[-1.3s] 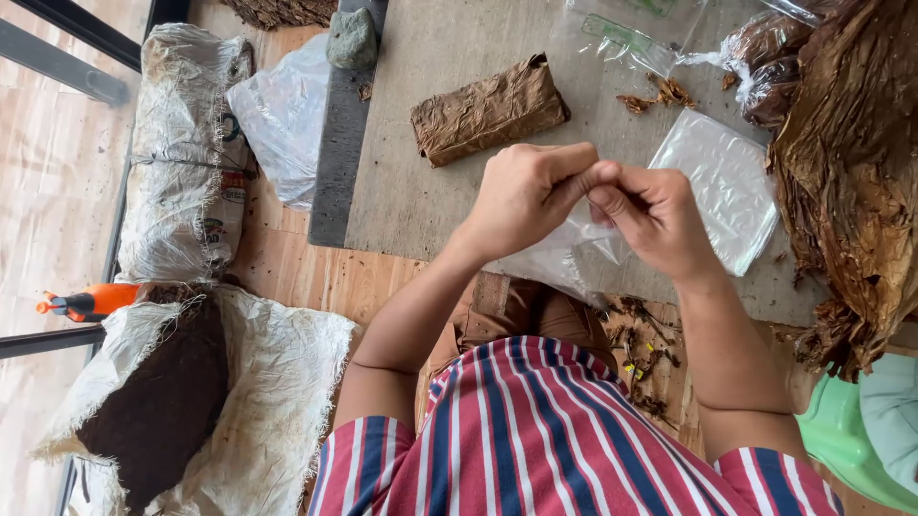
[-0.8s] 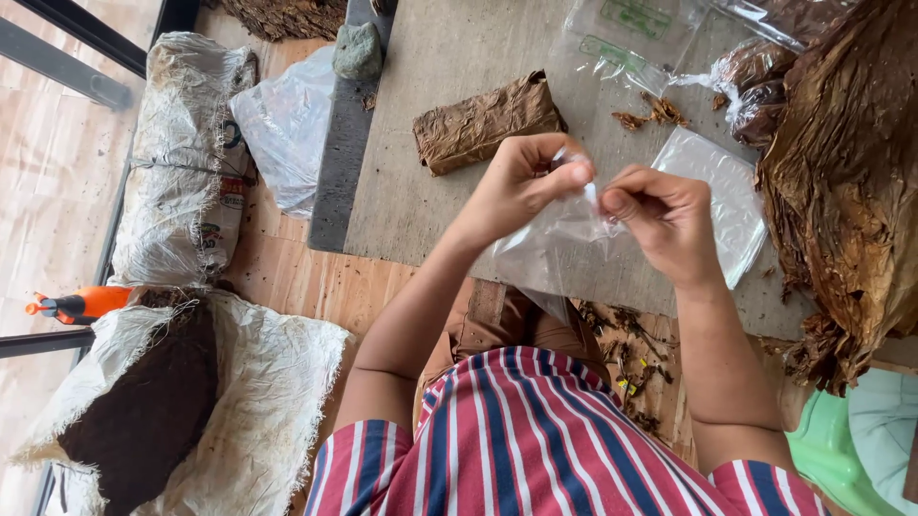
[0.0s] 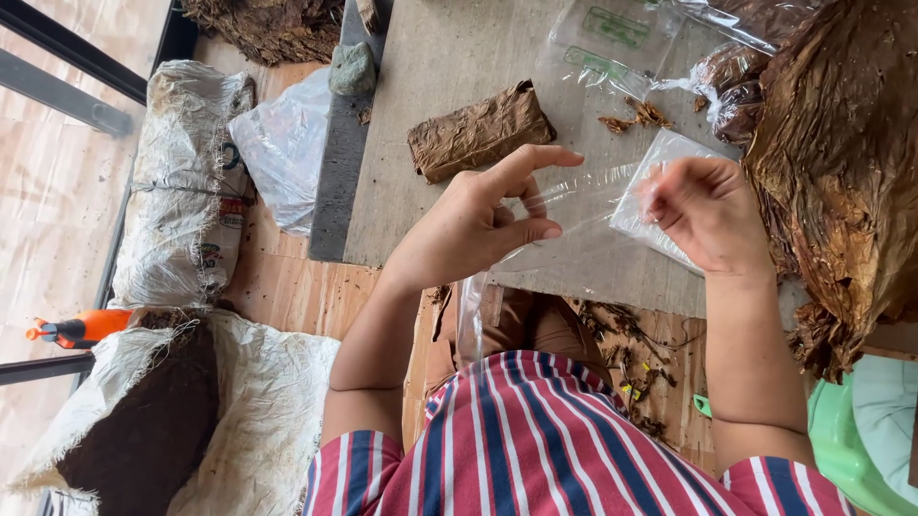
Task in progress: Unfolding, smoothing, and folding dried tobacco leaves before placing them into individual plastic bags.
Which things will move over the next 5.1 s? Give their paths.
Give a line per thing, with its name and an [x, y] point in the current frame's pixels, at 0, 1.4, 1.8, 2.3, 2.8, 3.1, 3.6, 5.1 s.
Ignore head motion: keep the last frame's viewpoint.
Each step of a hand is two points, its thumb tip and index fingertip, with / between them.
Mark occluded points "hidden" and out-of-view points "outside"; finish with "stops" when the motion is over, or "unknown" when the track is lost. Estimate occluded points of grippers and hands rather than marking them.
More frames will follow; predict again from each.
folded tobacco leaf bundle: [480, 132] [480, 132] [480, 132] [480, 132] [480, 132] [480, 132] [480, 132] [457, 125]
clear plastic bag: [567, 236] [614, 138] [619, 176] [629, 147] [647, 172] [682, 190] [659, 165] [578, 131]
left hand: [556, 235]/[574, 158] [584, 171]/[578, 203] [557, 180]/[588, 186] [598, 184]/[625, 158] [647, 314]/[676, 326] [664, 340]/[665, 356] [610, 87]/[607, 104] [446, 159]/[436, 121]
right hand: [673, 189]/[668, 189] [615, 181]/[652, 199] [671, 160]/[686, 163] [618, 196]/[612, 180] [660, 209]/[669, 109] [750, 144]/[745, 77] [674, 167]/[703, 97] [615, 202]/[604, 183]

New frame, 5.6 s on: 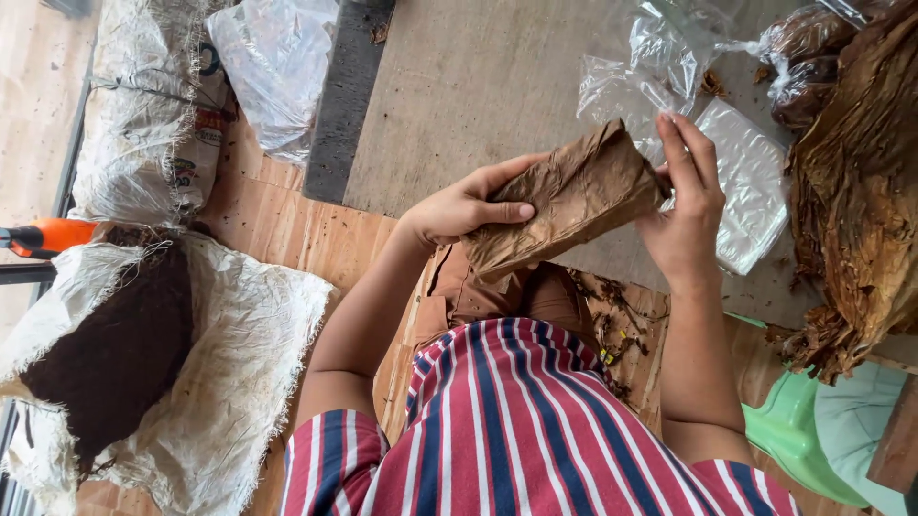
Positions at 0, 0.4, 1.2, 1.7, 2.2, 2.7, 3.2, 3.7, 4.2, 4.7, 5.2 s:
folded tobacco leaf bundle: [567, 198] [569, 194] [562, 154] [587, 119] [600, 126] [581, 153] [612, 197] [601, 162] [786, 127] [590, 189] [556, 298]
clear plastic bag: [645, 72] [654, 68] [618, 57] [594, 93] [598, 112] [561, 155] [586, 194] [579, 164] [739, 94] [599, 121] [578, 259]
left hand: [529, 210]/[554, 161] [547, 205]/[564, 148] [543, 189]/[549, 159] [537, 204]/[553, 149] [555, 209]/[563, 142] [521, 205]/[532, 201] [555, 237]/[561, 154] [533, 213]/[541, 199] [530, 187]/[507, 139] [588, 134]/[621, 97] [601, 223]/[559, 246]
right hand: [632, 160]/[656, 113] [643, 169]/[645, 118] [558, 198]/[575, 147] [550, 242]/[535, 212] [545, 225]/[541, 218] [563, 264]/[601, 228] [711, 153]/[665, 126] [654, 183]/[627, 182] [793, 139]/[752, 107] [666, 306]/[654, 283] [623, 195]/[625, 98]

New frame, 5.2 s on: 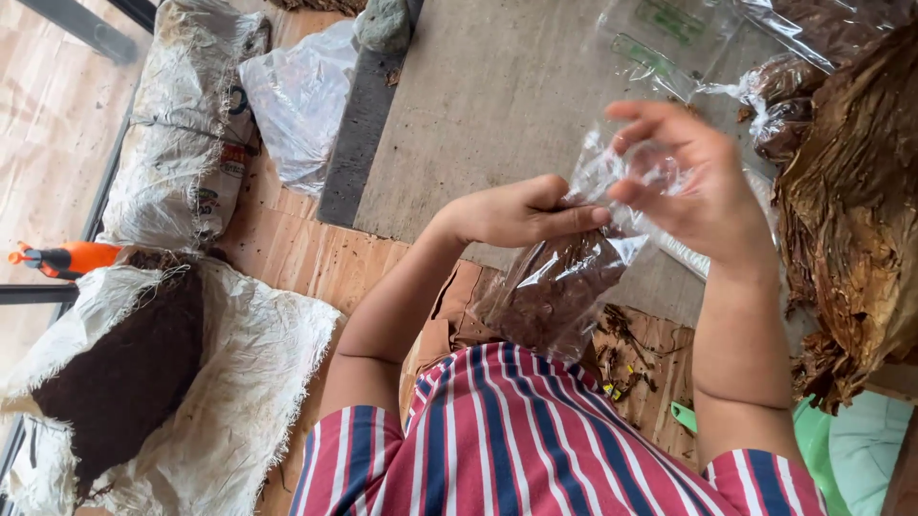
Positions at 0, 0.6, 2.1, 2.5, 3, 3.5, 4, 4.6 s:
folded tobacco leaf bundle: [556, 291] [564, 271] [546, 189] [575, 255] [594, 330] [607, 300] [572, 264] [530, 311]
clear plastic bag: [577, 258] [582, 227] [541, 155] [583, 236] [606, 304] [623, 261] [579, 219] [547, 273]
left hand: [596, 224]/[559, 250] [577, 195]/[548, 219] [553, 116]/[585, 113] [639, 240]/[651, 235] [657, 276]/[633, 305] [611, 213]/[604, 246] [560, 152]/[571, 196] [580, 225]/[574, 238]
right hand: [613, 195]/[610, 114] outside [506, 237]/[500, 178] [573, 160]/[574, 158] [611, 216]/[611, 207] [727, 134]/[719, 135] [541, 274]/[540, 254] [567, 294]/[557, 265]

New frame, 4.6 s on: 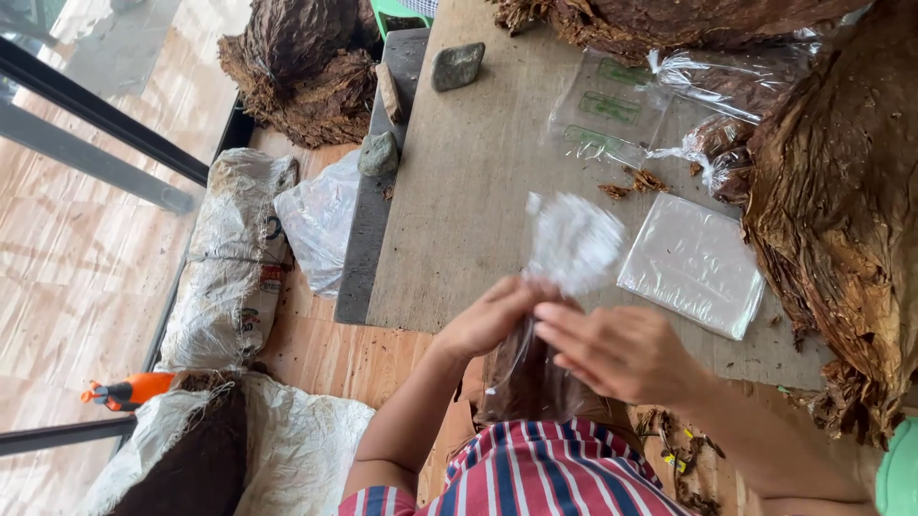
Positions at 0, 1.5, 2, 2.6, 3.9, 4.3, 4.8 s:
folded tobacco leaf bundle: [534, 376] [514, 397] [649, 247] hidden hidden [562, 379] [541, 372]
clear plastic bag: [542, 337] [525, 379] [642, 244] [517, 198] [566, 325] [562, 365] [542, 364]
left hand: [562, 290]/[567, 304] [562, 339]/[554, 343] [538, 205]/[536, 203] [537, 218]/[534, 220] [567, 325]/[559, 317] [568, 319]/[563, 308] [568, 300]/[564, 296]
right hand: [561, 354]/[548, 328] [605, 323]/[595, 339] [550, 238]/[545, 219] [542, 243]/[553, 256] [562, 326]/[564, 315] [568, 310]/[574, 312] [571, 304]/[555, 287]

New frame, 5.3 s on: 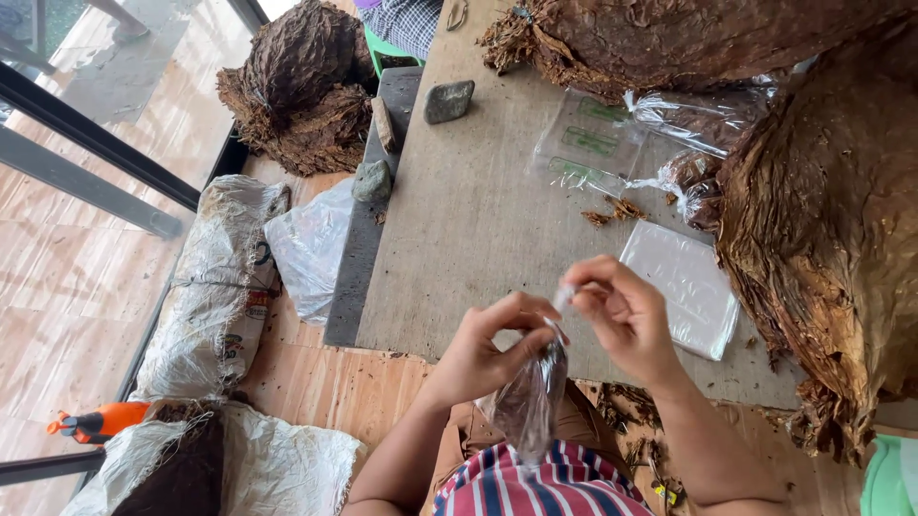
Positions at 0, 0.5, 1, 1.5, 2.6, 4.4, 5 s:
folded tobacco leaf bundle: [531, 398] [526, 356] [541, 336] hidden hidden hidden hidden
clear plastic bag: [532, 387] [523, 347] [533, 333] hidden hidden hidden hidden
left hand: [554, 332]/[556, 318] [501, 296]/[500, 287] [473, 313]/[462, 279] [452, 296]/[458, 284] [444, 294]/[452, 282] stops
right hand: [575, 291]/[561, 284] [530, 371]/[528, 356] [566, 317]/[582, 356] unknown

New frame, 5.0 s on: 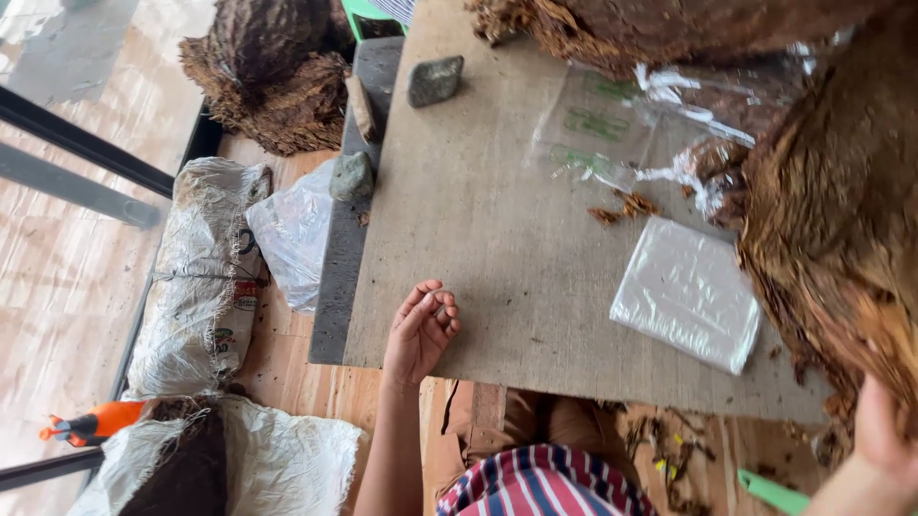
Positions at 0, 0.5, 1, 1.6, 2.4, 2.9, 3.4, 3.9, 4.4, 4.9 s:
large dried tobacco leaf: hidden [842, 134] [456, 202] [430, 300] [609, 233] [573, 250] [505, 240] [502, 235] [497, 251] [513, 230]
left hand: [427, 298]/[436, 283] [446, 294]/[453, 276] [492, 292]/[485, 274] [409, 409]/[409, 356] [372, 256]/[405, 227] [449, 280]/[442, 243] [412, 245]/[441, 226] [436, 240]/[455, 233] [451, 258]/[440, 251] [468, 210]/[445, 184]

